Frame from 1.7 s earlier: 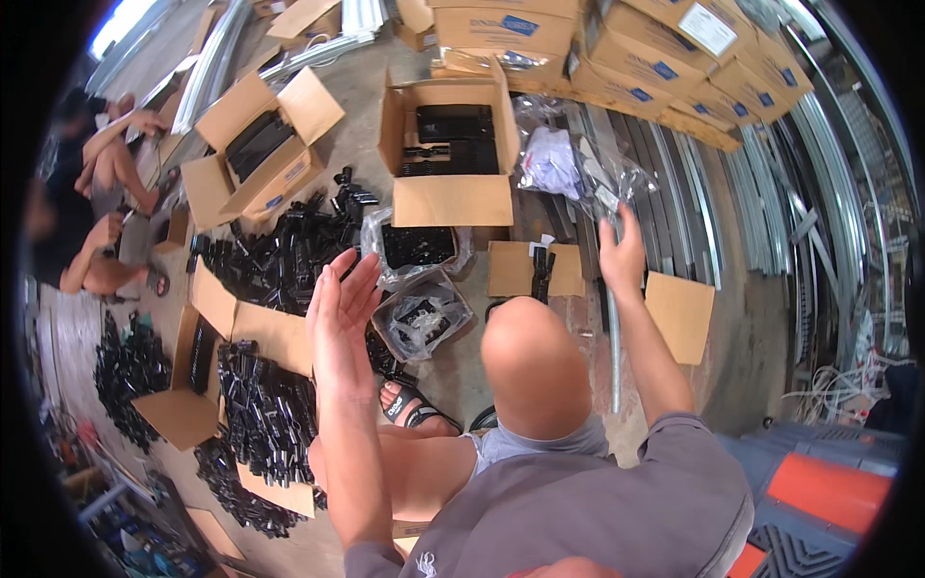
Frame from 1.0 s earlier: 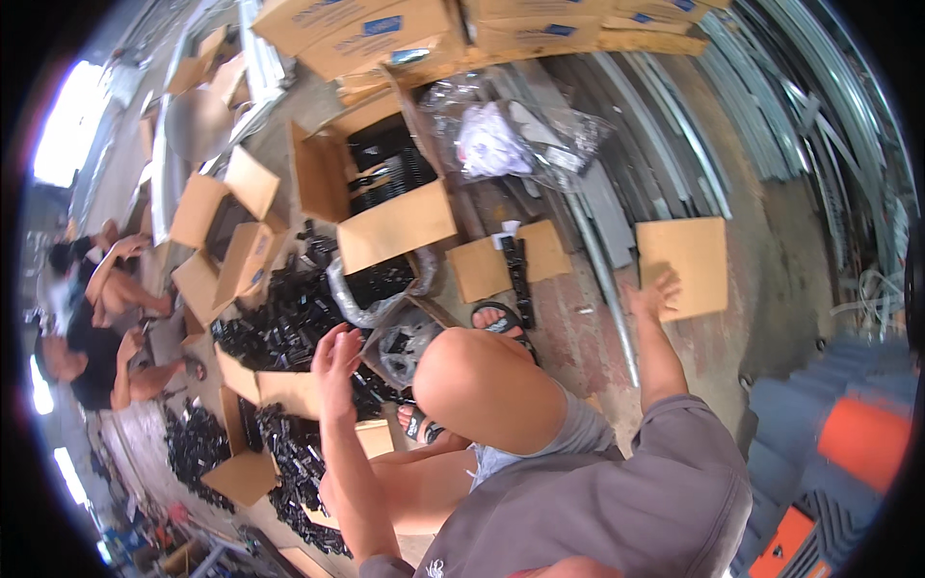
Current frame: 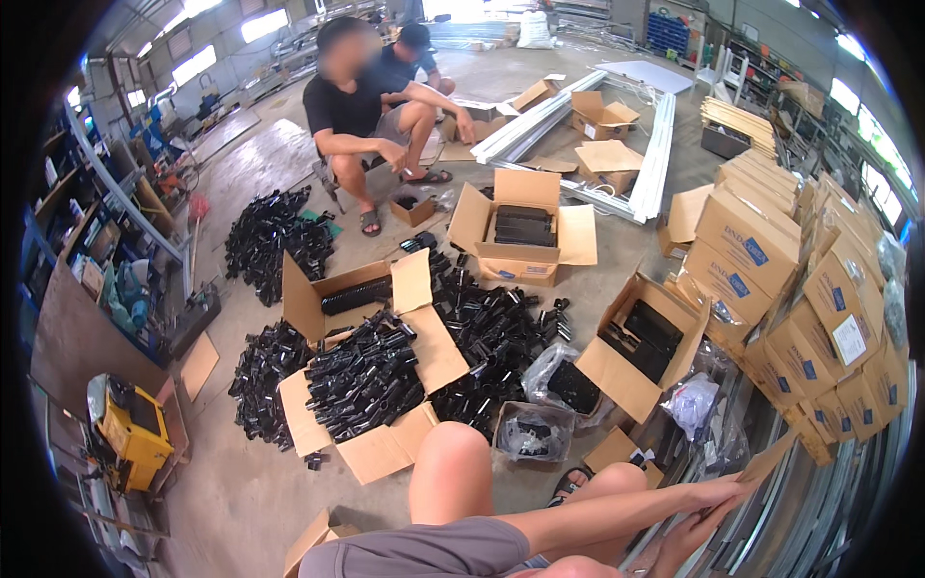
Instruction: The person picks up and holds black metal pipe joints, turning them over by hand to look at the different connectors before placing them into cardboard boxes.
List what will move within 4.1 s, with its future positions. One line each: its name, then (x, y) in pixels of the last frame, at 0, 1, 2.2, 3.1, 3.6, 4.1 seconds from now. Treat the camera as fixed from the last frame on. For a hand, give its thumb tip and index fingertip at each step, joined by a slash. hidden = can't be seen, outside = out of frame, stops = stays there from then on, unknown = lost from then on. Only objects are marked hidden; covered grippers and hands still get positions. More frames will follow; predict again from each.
flat brown cardboard sheet: (766, 460) (740, 449) (765, 437) (754, 452) (751, 441) (754, 434)
left hand: (761, 491)/(766, 478) (419, 170)/(441, 165) (744, 458)/(733, 465) (732, 454)/(720, 461) (729, 454)/(719, 459) (731, 447)/(720, 453)
right hand: (704, 516)/(737, 498) (758, 476)/(761, 465) (744, 486)/(759, 478) (749, 485)/(774, 480) (745, 471)/(758, 468) (746, 476)/(751, 474)

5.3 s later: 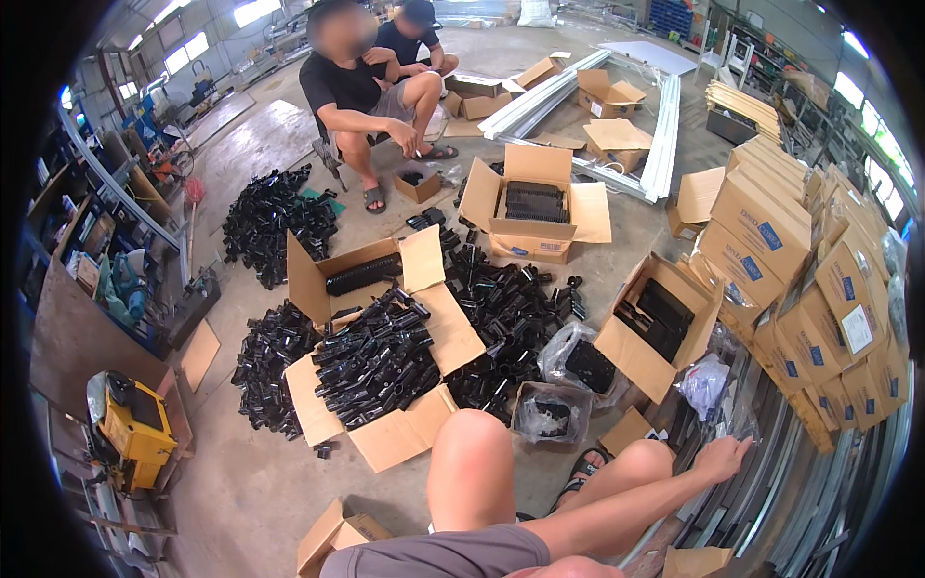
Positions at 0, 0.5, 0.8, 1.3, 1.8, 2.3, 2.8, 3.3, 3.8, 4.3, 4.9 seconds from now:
flat brown cardboard sheet: (697, 562) (748, 501) (750, 509) (707, 577) (677, 566) stops
left hand: (752, 441)/(733, 460) (721, 507)/(715, 479) (715, 522)/(711, 510) (713, 415)/(739, 391) (493, 367)/(498, 379) (420, 412)/(448, 420) (443, 413)/(469, 414) (536, 418)/(529, 393) (537, 391)/(539, 377) (560, 407)/(563, 390) (553, 416)/(555, 397)
right hand: (743, 523)/(745, 527) (743, 535)/(742, 533) (746, 540)/(745, 538) outside (692, 512)/(698, 507) (637, 478)/(639, 472) (621, 497)/(624, 493) (623, 485)/(626, 480) (609, 483)/(621, 490) (613, 478)/(619, 485) (606, 477)/(614, 484)

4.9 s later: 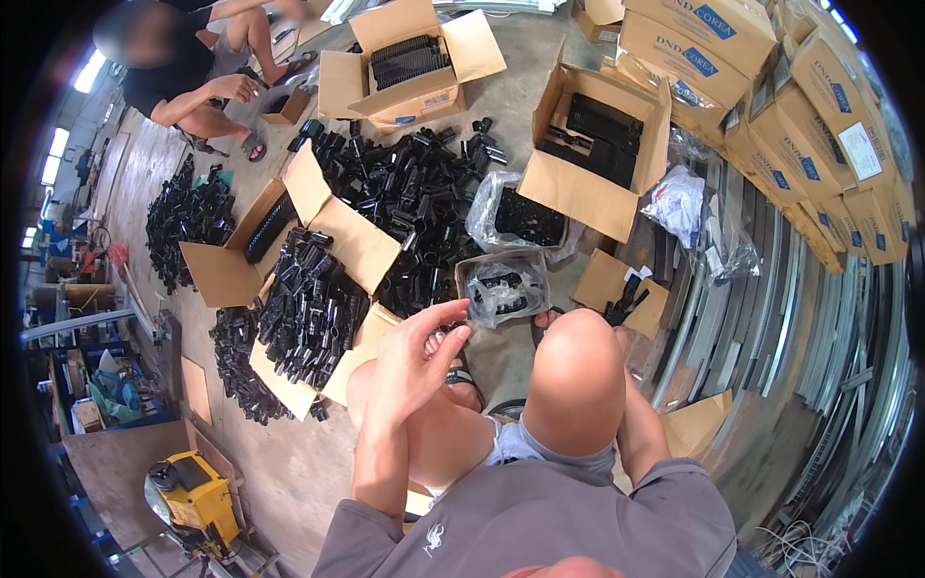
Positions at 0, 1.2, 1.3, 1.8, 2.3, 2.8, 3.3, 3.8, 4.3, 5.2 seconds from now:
black metal pipe joint: hidden hidden hidden (496, 155) (492, 157) (453, 236) (403, 156) (489, 232) (499, 228) (452, 222)
left hand: (465, 330)/(462, 303) (468, 345)/(468, 308) (464, 349)/(465, 315) (443, 344)/(439, 309) (440, 347)/(435, 308) (462, 291)/(437, 248) (442, 176)/(451, 183) (495, 252)/(500, 256) (473, 243)/(497, 240) (474, 259)/(470, 227)
right hand: (595, 330)/(608, 334) (578, 283)/(584, 282) (547, 259)/(552, 256) (504, 164)/(507, 155) (498, 158)/(499, 149) (450, 223)/(455, 200) (468, 190)/(465, 152) (492, 234)/(485, 187) (490, 229)/(490, 213) (470, 217)/(467, 183)

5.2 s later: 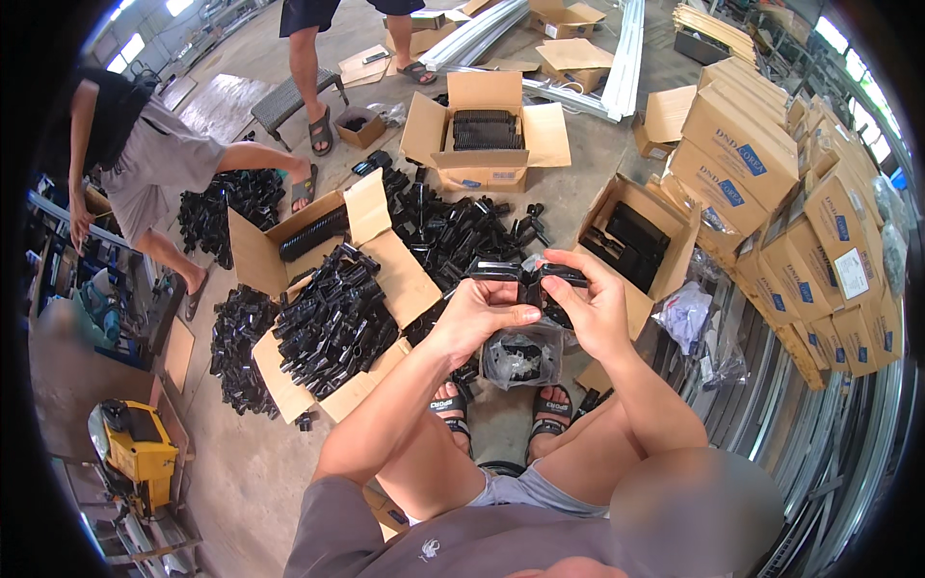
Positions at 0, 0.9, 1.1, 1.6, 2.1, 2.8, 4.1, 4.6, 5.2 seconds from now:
black metal pipe joint: (528, 282) (515, 262) (475, 255) (492, 247) (491, 250) (501, 230) (527, 245) (527, 241) (533, 263)
left hand: (537, 316)/(538, 290) (529, 298)/(530, 279) (497, 282)/(492, 265) (511, 276)/(503, 259) (504, 279)/(486, 264) (519, 248)/(518, 248) (540, 276)/(545, 256) (543, 277)/(546, 251) (537, 286)/(520, 257)
right hand: (547, 281)/(547, 255) (600, 234)/(593, 209) (563, 264)/(560, 272) (581, 312)/(583, 309) (574, 309)/(576, 303) (542, 233)/(549, 222) (550, 251)/(545, 246) (546, 252)/(545, 251) (538, 257)/(534, 256)

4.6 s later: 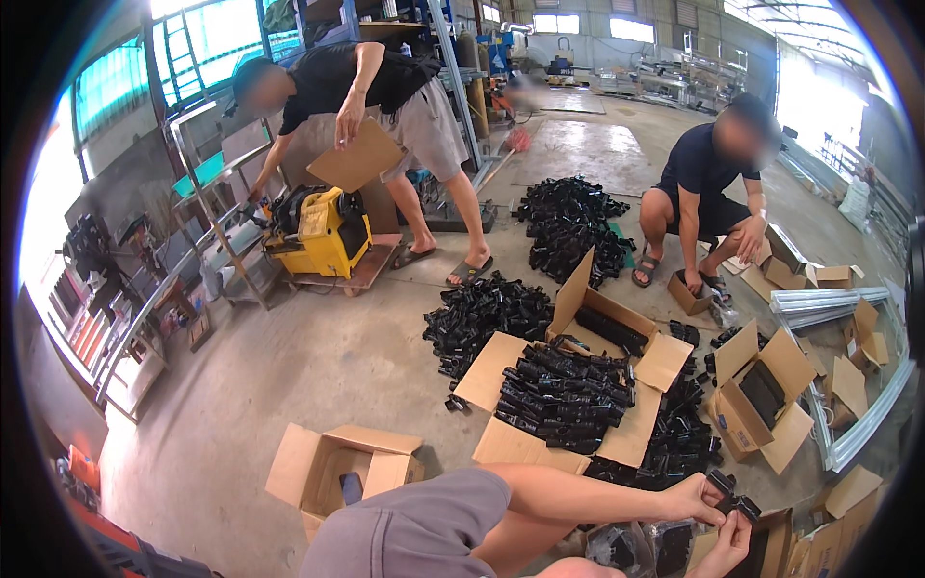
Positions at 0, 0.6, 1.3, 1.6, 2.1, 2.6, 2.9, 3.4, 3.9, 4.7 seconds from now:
black metal pipe joint: (733, 496) (716, 511) (726, 502) (712, 482) (704, 473) (703, 468) (708, 463) (724, 468) (724, 459) (727, 460)
left hand: (714, 524)/(731, 512) (706, 525)/(717, 500) (727, 504)/(734, 505) (716, 476)/(724, 480) (705, 464)/(712, 473) (703, 462)/(708, 466) (706, 459)/(710, 462) (709, 475)/(715, 468) (711, 476)/(716, 461) (714, 476)/(720, 454)
right hand: (735, 512)/(732, 512) (720, 511)/(717, 508) (742, 513)/(737, 509) (632, 560)/(636, 563) (606, 557)/(612, 555) (608, 553)/(605, 554) (614, 550)/(619, 548) (742, 489)/(745, 483) (726, 472)/(731, 471) (724, 476)/(729, 475)

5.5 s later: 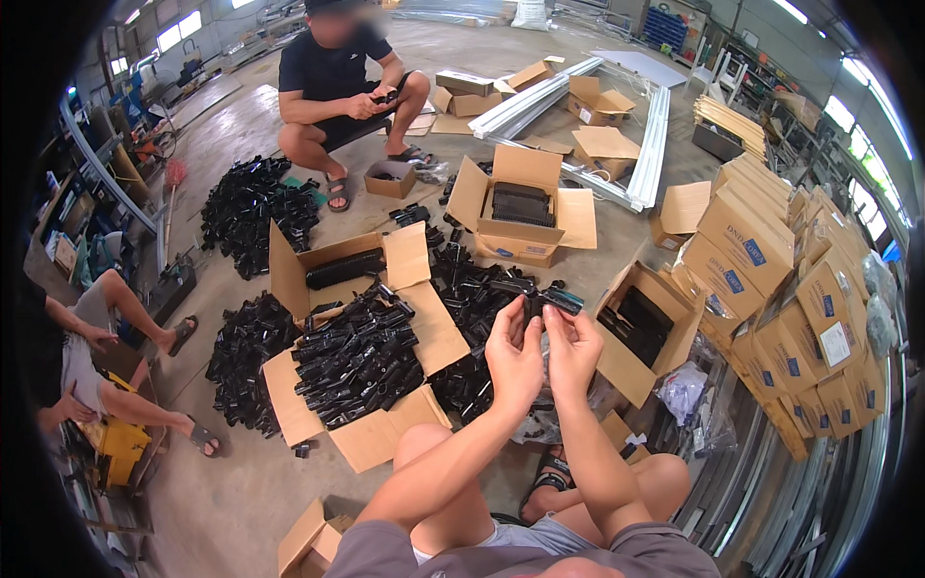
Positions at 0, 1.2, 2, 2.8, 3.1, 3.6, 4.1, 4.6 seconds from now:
black metal pipe joint: (535, 293) (540, 300) (546, 307) (571, 305) (587, 309) (568, 309) (510, 309) (523, 325)
left hand: (539, 320)/(525, 298) (540, 322)/(529, 300) (539, 317)/(538, 305) (566, 329)/(558, 304) (573, 336)/(569, 309) (558, 325)/(550, 301) (508, 304)/(490, 279) (527, 333)/(514, 307)
right hand: (548, 313)/(552, 308) (549, 314)/(555, 308) (559, 319)/(568, 309) (576, 323)/(597, 302) (590, 323)/(618, 301) (592, 322)/(604, 303) (569, 311)/(582, 293) (637, 333)/(637, 332)

